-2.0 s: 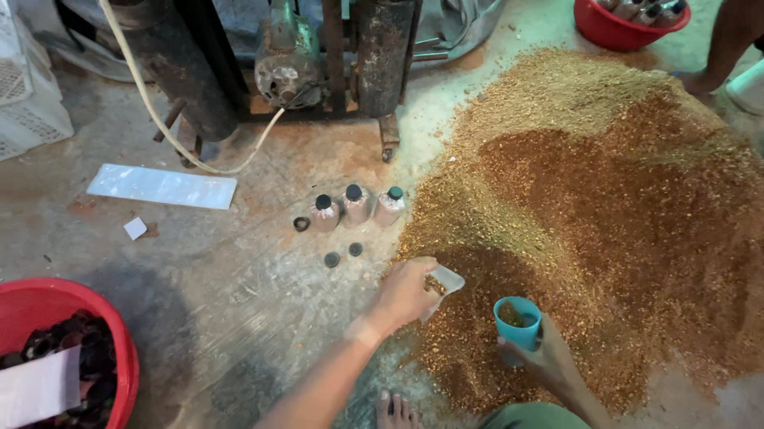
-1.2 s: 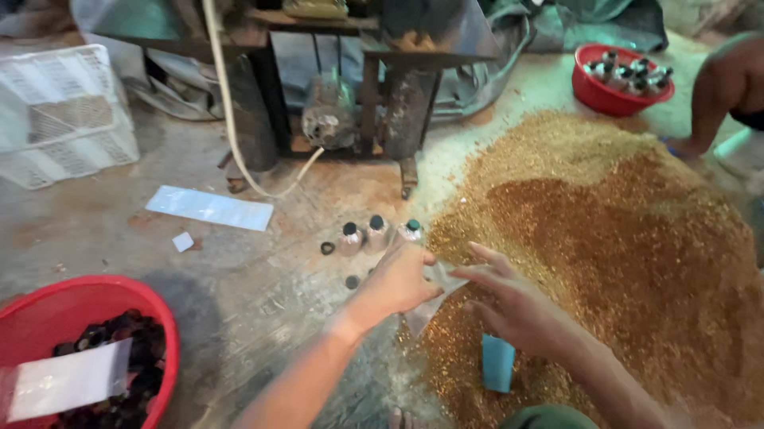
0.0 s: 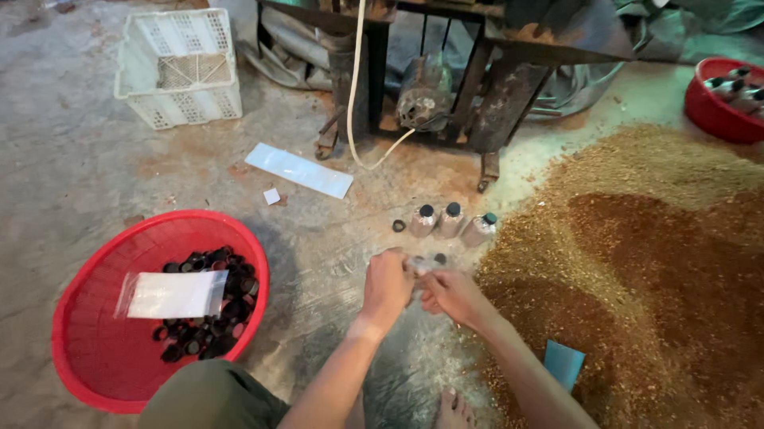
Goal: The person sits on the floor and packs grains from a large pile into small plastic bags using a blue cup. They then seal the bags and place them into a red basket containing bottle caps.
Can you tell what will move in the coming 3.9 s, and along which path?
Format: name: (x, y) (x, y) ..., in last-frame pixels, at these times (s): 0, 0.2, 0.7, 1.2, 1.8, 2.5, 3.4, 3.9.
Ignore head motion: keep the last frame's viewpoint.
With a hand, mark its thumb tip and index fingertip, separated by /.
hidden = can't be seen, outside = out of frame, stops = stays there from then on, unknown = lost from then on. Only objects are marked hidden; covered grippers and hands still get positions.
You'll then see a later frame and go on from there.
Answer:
clear plastic bag of grain: (417, 276) (404, 302) (400, 298) (422, 272) (414, 241) (387, 235) (404, 281) (378, 274)
left hand: (409, 276)/(406, 283) (400, 300)/(391, 299) (398, 314)/(396, 316) (419, 278)/(410, 286) (408, 206)/(414, 178) (428, 278)/(381, 229) (443, 303)/(410, 252) (423, 303)/(396, 256)
right hand: (425, 284)/(419, 298) (406, 303)/(410, 313) (411, 307)/(404, 306) (442, 262)/(433, 248) (444, 271)/(415, 273) (448, 287)/(430, 286) (448, 291)/(455, 270) (441, 299)/(443, 282)

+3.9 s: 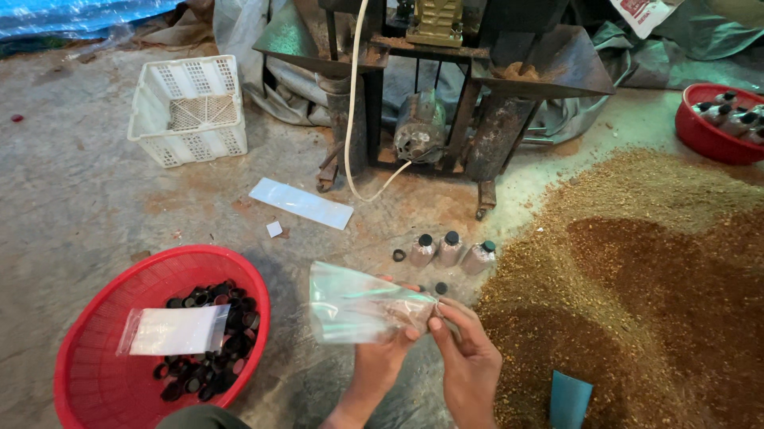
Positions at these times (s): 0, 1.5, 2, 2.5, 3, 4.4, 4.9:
clear plastic bag of grain: (372, 307) (364, 293) (380, 344) (381, 342) (358, 307) (375, 293) (373, 302)
left hand: (416, 336)/(390, 289) (355, 305)/(394, 291) (430, 361)/(390, 308) (425, 358)/(398, 308) (366, 332)/(381, 296) (352, 289)/(382, 296) (369, 288)/(371, 295)
right hand: (436, 331)/(438, 313) (437, 342)/(433, 324) (442, 326)/(444, 316) (438, 334)/(432, 327) (432, 340)/(425, 318) (423, 357)/(417, 350) (432, 349)/(423, 347)

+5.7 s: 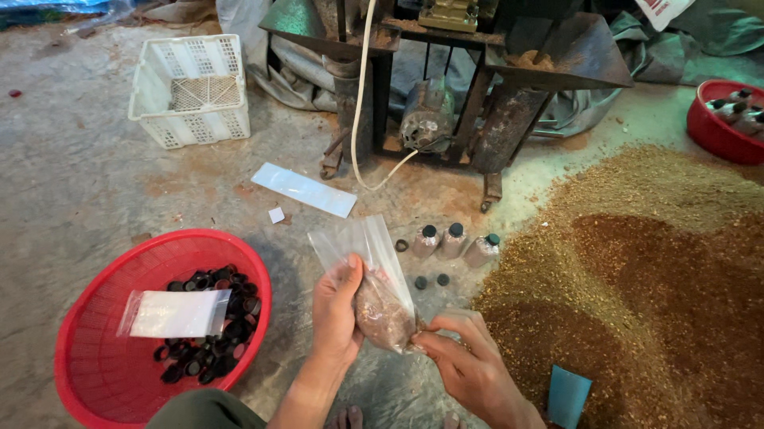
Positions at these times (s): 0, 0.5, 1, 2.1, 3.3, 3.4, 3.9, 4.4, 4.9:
clear plastic bag of grain: (374, 290) (374, 288) (373, 288) (380, 293) (379, 296) (381, 294) (381, 273) (385, 281) (384, 296)
left hand: (357, 266)/(365, 284) (354, 264)/(361, 285) (354, 261)/(367, 276) (366, 266)/(380, 276) (367, 269)/(374, 284) (369, 266)/(376, 287) (358, 249)/(368, 260) (362, 271)/(373, 276) (366, 253)/(356, 231)
right hand: (427, 352)/(421, 346) (429, 352)/(425, 330) (437, 348)/(434, 351) (421, 364)/(417, 343) (418, 367)/(416, 365) (421, 363)/(419, 365) (432, 337)/(426, 334) (418, 343)/(429, 301) (423, 351)/(435, 337)

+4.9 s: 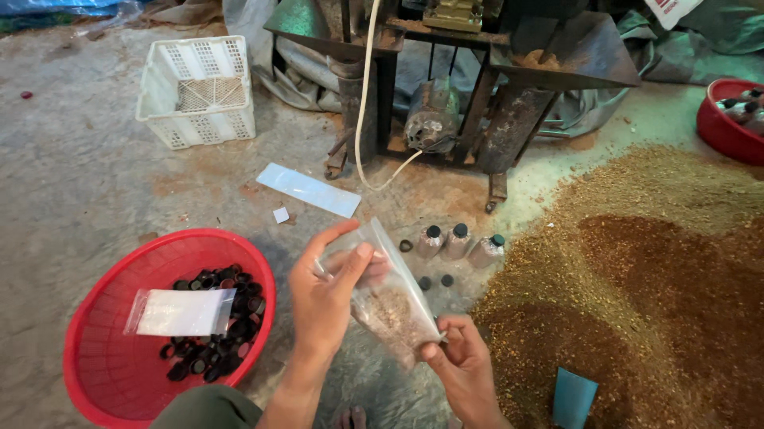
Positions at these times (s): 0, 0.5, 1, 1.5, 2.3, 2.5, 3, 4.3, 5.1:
clear plastic bag of grain: (387, 297) (391, 286) (383, 294) (378, 286) (389, 274) (344, 265) (374, 280) (389, 298) (375, 286)
left hand: (369, 253)/(360, 232) (354, 267)/(374, 231) (358, 259)/(371, 277) (343, 261)/(373, 275) (395, 278)/(392, 266) (353, 266)/(338, 261) (394, 289)/(374, 296) (384, 291)/(392, 279) (362, 270)/(361, 259)
right hand: (426, 353)/(438, 338) (435, 352)/(453, 346) (434, 364)/(427, 360) (427, 344)/(433, 311) (459, 317)/(419, 340) (442, 329)/(436, 310) (453, 319)/(460, 315) (470, 319)/(462, 317) (464, 323)/(460, 320)

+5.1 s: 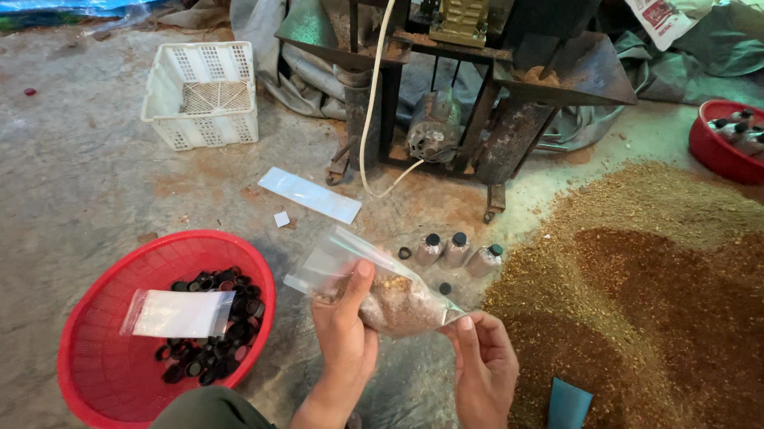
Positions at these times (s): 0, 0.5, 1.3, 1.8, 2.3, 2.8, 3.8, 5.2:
clear plastic bag of grain: (380, 290) (389, 303) (382, 298) (382, 296) (385, 301) (394, 311) (380, 305) (378, 310)
left hand: (369, 274)/(368, 263) (367, 279)/(370, 282) (364, 276)/(369, 284) (361, 273)/(365, 272) (370, 269)/(378, 271) (391, 273)/(406, 278) (375, 272)/(381, 273) (378, 263)/(385, 279)
right hand: (466, 329)/(462, 326) (461, 342)/(464, 323) (445, 347)/(447, 318) (458, 345)/(462, 310) (456, 360)/(451, 353) (453, 361)/(455, 360) (434, 363)/(432, 359) (420, 376)/(417, 377)

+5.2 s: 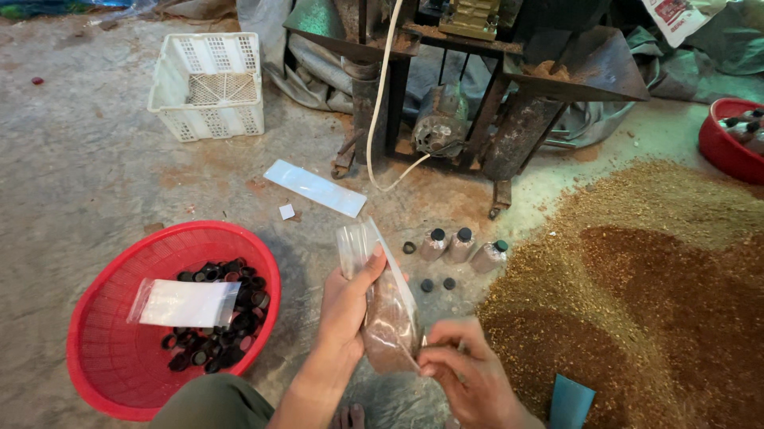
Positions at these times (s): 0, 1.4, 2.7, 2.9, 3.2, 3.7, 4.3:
clear plastic bag of grain: (384, 303) (386, 291) (448, 312) (445, 321) (443, 335) (461, 307) (466, 330)
left hand: (385, 256)/(392, 272) (385, 248)/(387, 267) (441, 301)/(443, 289) (450, 307)/(454, 295) (455, 311)/(450, 304) (445, 344)/(453, 305) (468, 390)/(469, 333)
right hand: (426, 369)/(422, 369) (425, 359)/(426, 350) (469, 319)/(458, 295) (457, 336)/(445, 300) (432, 331)/(425, 327) (470, 286)/(447, 275) (466, 319)/(445, 291)

